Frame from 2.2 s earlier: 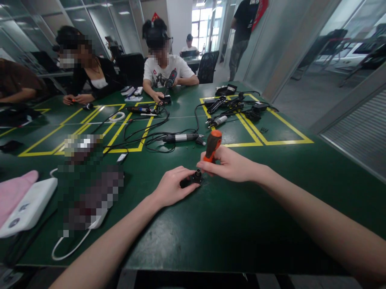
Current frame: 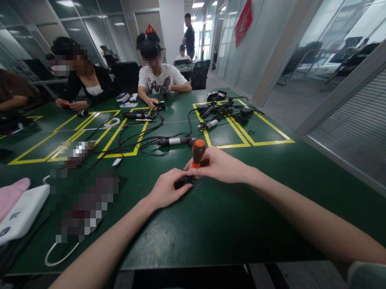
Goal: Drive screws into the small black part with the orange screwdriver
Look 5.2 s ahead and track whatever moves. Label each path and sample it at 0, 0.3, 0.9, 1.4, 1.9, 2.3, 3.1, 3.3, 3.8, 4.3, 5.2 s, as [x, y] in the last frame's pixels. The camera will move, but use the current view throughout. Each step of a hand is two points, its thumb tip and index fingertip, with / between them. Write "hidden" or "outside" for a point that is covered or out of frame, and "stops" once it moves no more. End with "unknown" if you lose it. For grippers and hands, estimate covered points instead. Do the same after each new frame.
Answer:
right hand: [185, 174]/[193, 175] [188, 166]/[197, 170] [191, 171]/[203, 175] [189, 173]/[202, 177] [192, 174]/[203, 176] [188, 171]/[201, 177] [192, 178]/[201, 178] [186, 172]/[199, 180] [188, 174]/[198, 178] [190, 175]/[198, 179] [189, 176]/[195, 178]

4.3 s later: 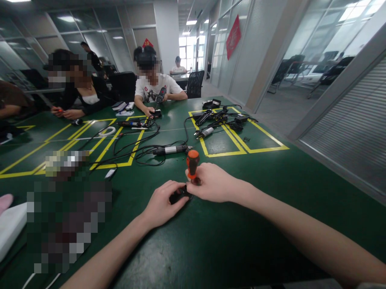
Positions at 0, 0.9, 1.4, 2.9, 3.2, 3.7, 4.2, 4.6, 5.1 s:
orange and black screwdriver: [192, 165] [199, 167] [194, 165] [198, 160] [201, 166] [201, 170] [205, 167] [209, 168] [210, 179]
left hand: [186, 197]/[186, 192] [186, 198]/[187, 193] [186, 197]/[188, 193] [186, 198]/[187, 191] [186, 198]/[187, 191] [186, 198]/[187, 193] [191, 201]/[185, 195] [191, 204]/[189, 192] [189, 201]/[186, 194]
right hand: [187, 186]/[195, 191] [186, 188]/[192, 190] [182, 181]/[194, 192] [193, 182]/[182, 170] [188, 180]/[188, 180] [192, 186]/[202, 185] [191, 181]/[205, 183] [193, 182]/[205, 182] [196, 193]/[203, 190]

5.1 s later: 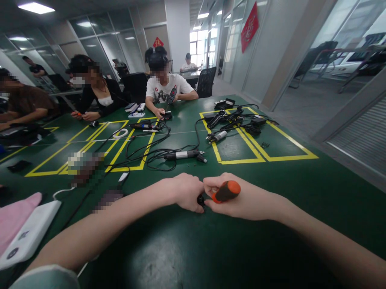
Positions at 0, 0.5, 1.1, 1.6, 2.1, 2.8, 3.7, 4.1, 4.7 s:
orange and black screwdriver: [225, 193] [223, 192] [227, 189] [209, 173] [201, 176] [213, 168] [209, 168] [211, 170] [214, 168]
left hand: [201, 211]/[198, 202] [202, 213]/[202, 205] [200, 216]/[201, 204] [198, 209]/[196, 202] [199, 214]/[195, 205] [208, 213]/[208, 201] [203, 206]/[208, 192] [203, 205]/[208, 194] [198, 209]/[203, 194]
right hand: [209, 206]/[218, 204] [211, 206]/[215, 205] [205, 200]/[217, 204] [203, 194]/[209, 196] [199, 203]/[205, 205] [206, 190]/[201, 191] [203, 190]/[204, 191] [205, 192]/[198, 181] [203, 186]/[206, 189]

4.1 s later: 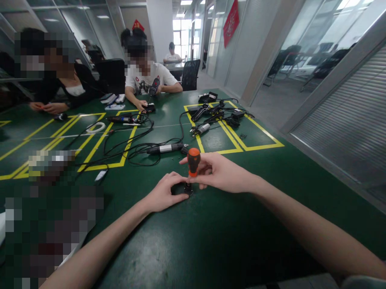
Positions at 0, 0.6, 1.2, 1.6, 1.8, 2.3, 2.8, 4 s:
orange and black screwdriver: [193, 163] [196, 160] [195, 162] [193, 160] [195, 159] [192, 158] [204, 162] [198, 160]
left hand: [188, 197]/[192, 186] [182, 201]/[187, 186] [179, 207]/[175, 200] [193, 207]/[176, 198] [187, 190]/[175, 198] [186, 195]/[189, 185] stops
right hand: [188, 185]/[181, 174] [186, 179]/[189, 181] [189, 179]/[199, 184] [188, 177]/[200, 181] [190, 177]/[201, 181] [187, 176]/[198, 184] [185, 174]/[202, 183] [193, 180]/[197, 182]

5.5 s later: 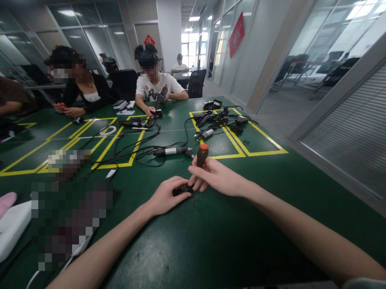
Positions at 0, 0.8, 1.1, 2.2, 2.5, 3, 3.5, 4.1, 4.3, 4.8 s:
orange and black screwdriver: [201, 158] [200, 167] [194, 173] [205, 168] [211, 167] [214, 166] [219, 161] [206, 155] [203, 153] [199, 159]
right hand: [187, 172]/[191, 173] [191, 180]/[196, 177] [195, 184]/[186, 173] [202, 153]/[200, 170] [206, 151]/[208, 174] [209, 150]/[211, 177] [215, 145]/[216, 166] [200, 142]/[203, 154] [196, 142]/[199, 155] [195, 146]/[198, 157]

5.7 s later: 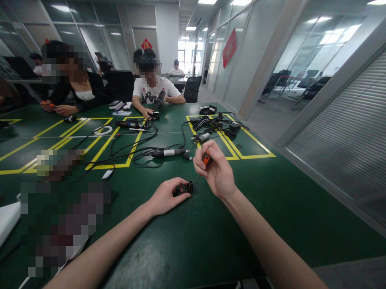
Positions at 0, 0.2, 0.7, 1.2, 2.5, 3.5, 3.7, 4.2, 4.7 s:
orange and black screwdriver: [206, 159] [208, 162] [207, 161] [207, 162] [200, 165] stops
right hand: [208, 145]/[206, 155] [214, 145]/[203, 161] [212, 146]/[201, 165] [213, 147]/[202, 164] [202, 165]/[195, 166] [190, 175]/[186, 170] [191, 177]/[189, 171] [191, 176]/[186, 171] [193, 178]/[193, 170]

